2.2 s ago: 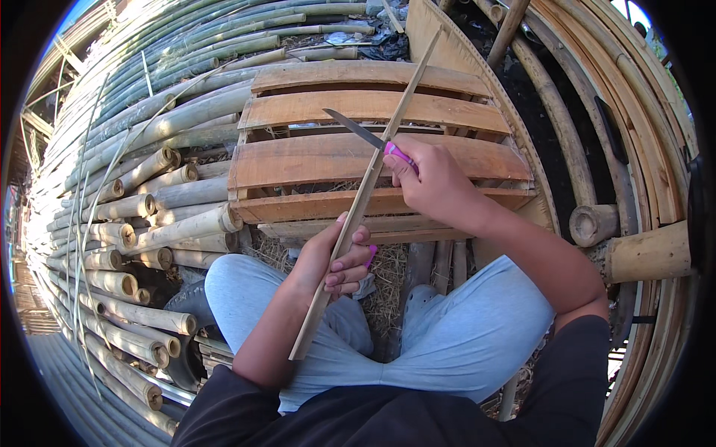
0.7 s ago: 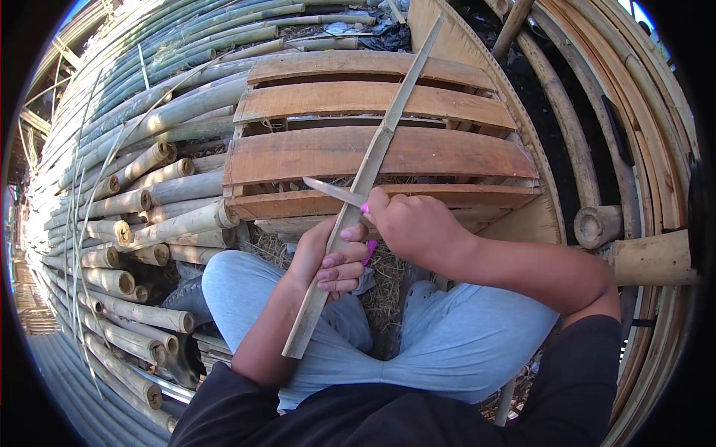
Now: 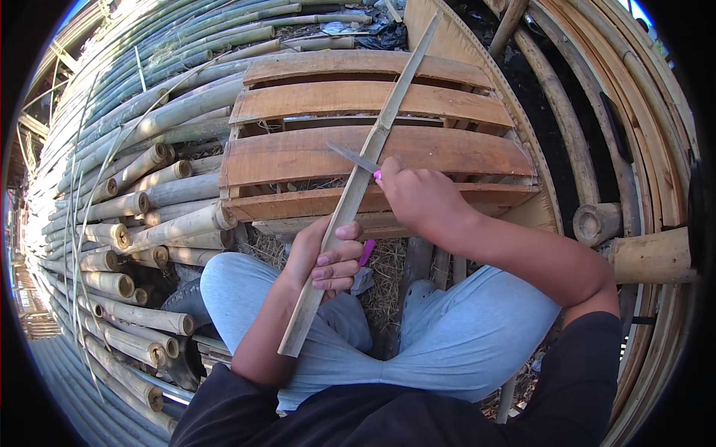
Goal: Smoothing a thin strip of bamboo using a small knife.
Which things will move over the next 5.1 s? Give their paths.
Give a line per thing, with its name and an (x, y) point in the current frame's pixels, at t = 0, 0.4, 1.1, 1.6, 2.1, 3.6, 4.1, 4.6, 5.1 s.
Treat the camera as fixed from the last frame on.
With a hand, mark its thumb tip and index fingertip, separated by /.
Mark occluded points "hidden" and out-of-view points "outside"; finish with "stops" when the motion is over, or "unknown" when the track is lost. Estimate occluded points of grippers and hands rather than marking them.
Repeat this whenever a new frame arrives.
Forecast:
small knife with pink handle: (377, 173) (383, 170) (358, 210) (385, 155) (369, 196) (390, 170) (378, 183) (388, 143) (382, 148)
left hand: (346, 217)/(339, 235) (348, 216)/(340, 234) (346, 217)/(341, 236) (343, 216)/(336, 236) (343, 218)/(337, 238) (348, 211)/(357, 245) (345, 210)/(354, 246) (350, 209)/(360, 243) (354, 212)/(365, 243)
right hand: (379, 185)/(397, 184) (380, 182)/(399, 181) (372, 203)/(390, 202) (387, 169)/(404, 169) (376, 197)/(395, 197) (395, 175)/(411, 173) (393, 175)/(409, 175) (380, 157)/(399, 175) (380, 158)/(398, 180)

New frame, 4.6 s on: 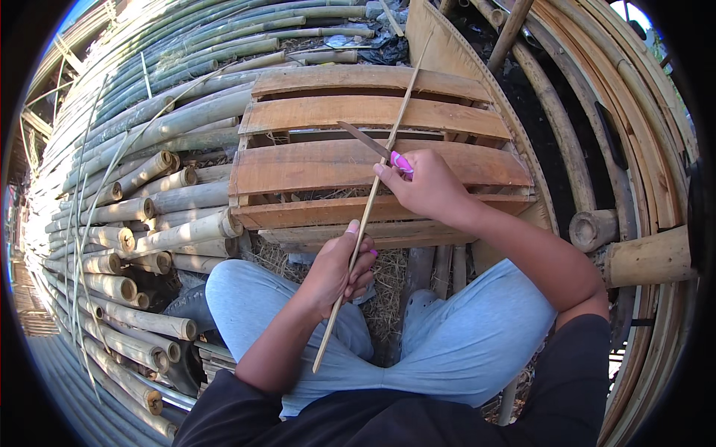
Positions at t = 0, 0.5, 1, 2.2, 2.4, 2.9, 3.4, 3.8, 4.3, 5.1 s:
thin flat bamboo strip: (373, 194) (374, 194) (382, 178) (377, 158) stops
small knife with pink handle: (390, 156) (384, 161) (401, 128) (368, 207) (366, 221) (360, 219) (374, 199) stops
left hand: (354, 219)/(364, 252) (358, 221)/(368, 252) (361, 225)/(367, 258) (353, 234)/(352, 250) (353, 231)/(353, 252) (355, 236)/(354, 253) (356, 236)/(348, 251) (356, 235)/(344, 249) (356, 237)/(346, 251) (357, 240)/(345, 255)
right hand: (383, 170)/(401, 187) (383, 170)/(400, 192) (397, 135)/(412, 159) (379, 186)/(396, 206) (376, 201)/(397, 219) (374, 194)/(396, 212) (379, 188)/(398, 210) (381, 184)/(400, 207) stops

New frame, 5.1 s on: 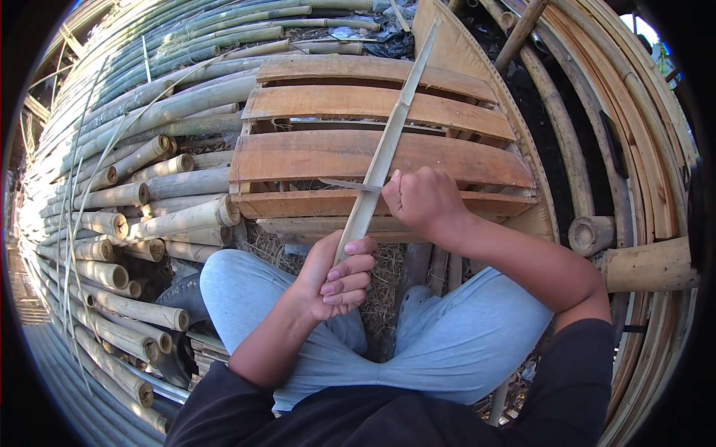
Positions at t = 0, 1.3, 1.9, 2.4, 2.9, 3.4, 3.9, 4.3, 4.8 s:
small knife with pink handle: (380, 190) (396, 152) (371, 201) (387, 174) (402, 144) (378, 195) (399, 154) (385, 171) (374, 190)
left hand: (359, 233)/(347, 248) (359, 235)/(347, 250) (356, 229)/(360, 254) (357, 225)/(364, 256) (355, 224)/(363, 255) (351, 224)/(358, 255) stops
right hand: (388, 178)/(406, 201) (399, 150)/(413, 170) (381, 183)/(403, 203) (396, 163)/(415, 184) (410, 139)/(426, 161) (394, 166)/(411, 185) (403, 150)/(419, 175) (396, 161)/(415, 183) (393, 162)/(412, 186)

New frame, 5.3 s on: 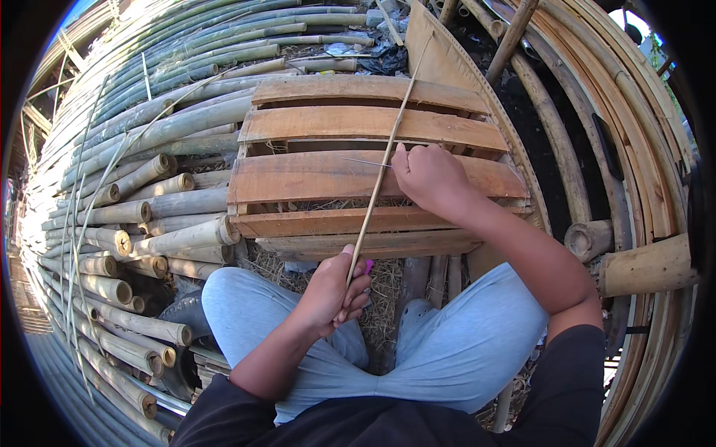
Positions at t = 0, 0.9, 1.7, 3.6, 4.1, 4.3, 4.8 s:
thin flat bamboo strip: (381, 170) (387, 173) (368, 180) stops
small knife with pink handle: (389, 167) (378, 192) (377, 195) (357, 225) (358, 222) (359, 216) (367, 208)
left hand: (349, 243)/(356, 274) (359, 243)/(377, 265) (338, 240)/(341, 260) (341, 241)/(336, 256) stops
right hand: (391, 155)/(410, 182) (381, 204)/(399, 214) (377, 193)/(396, 210) (370, 215)/(387, 214) (368, 222)/(387, 219) (366, 218)/(386, 216) (370, 212)/(391, 210)

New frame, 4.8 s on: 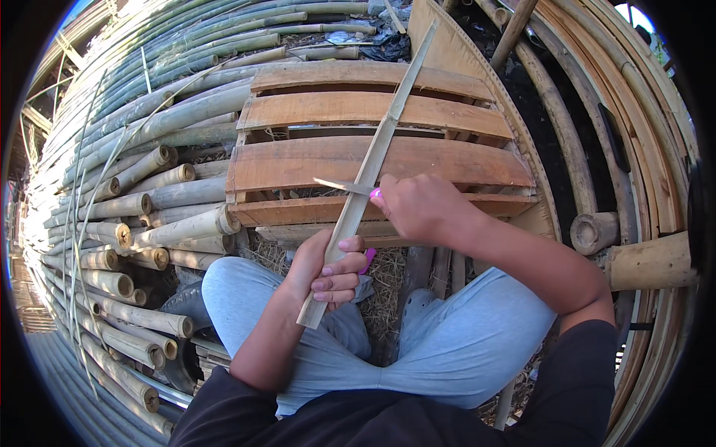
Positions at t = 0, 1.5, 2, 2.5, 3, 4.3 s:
small knife with pink handle: (374, 193) (362, 215) (367, 206) (379, 185) (373, 189) (368, 211)
right hand: (376, 197)/(399, 196) (371, 205)/(393, 205) (369, 209)/(390, 209) (374, 199)/(396, 200) (370, 214)/(392, 212) (375, 206)/(397, 206)

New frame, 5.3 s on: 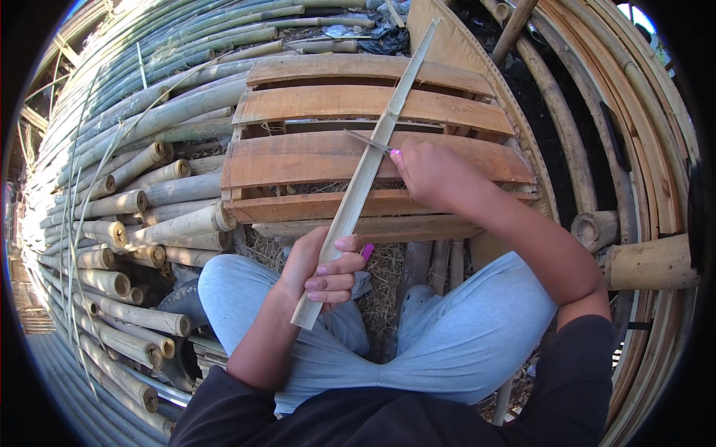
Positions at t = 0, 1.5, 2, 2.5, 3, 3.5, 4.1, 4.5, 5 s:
thin flat bamboo strip: (368, 167) (326, 150) (335, 151) (344, 152) (361, 164) (359, 163) (362, 162) (366, 161) (360, 164)
small knife with pink handle: (393, 152) (379, 176) (400, 186) (414, 186) (410, 153) (351, 215) (359, 192) (367, 175) (355, 205)
left hand: (342, 228)/(338, 245) (310, 207)/(317, 236) unknown
right hand: (389, 163)/(408, 173) (384, 179)/(406, 188) (405, 183)/(426, 201) (426, 182)/(444, 199) (426, 165)/(428, 161) (370, 217)/(379, 213) (376, 197)/(382, 194) (379, 184)/(386, 183) (379, 198)/(385, 193)

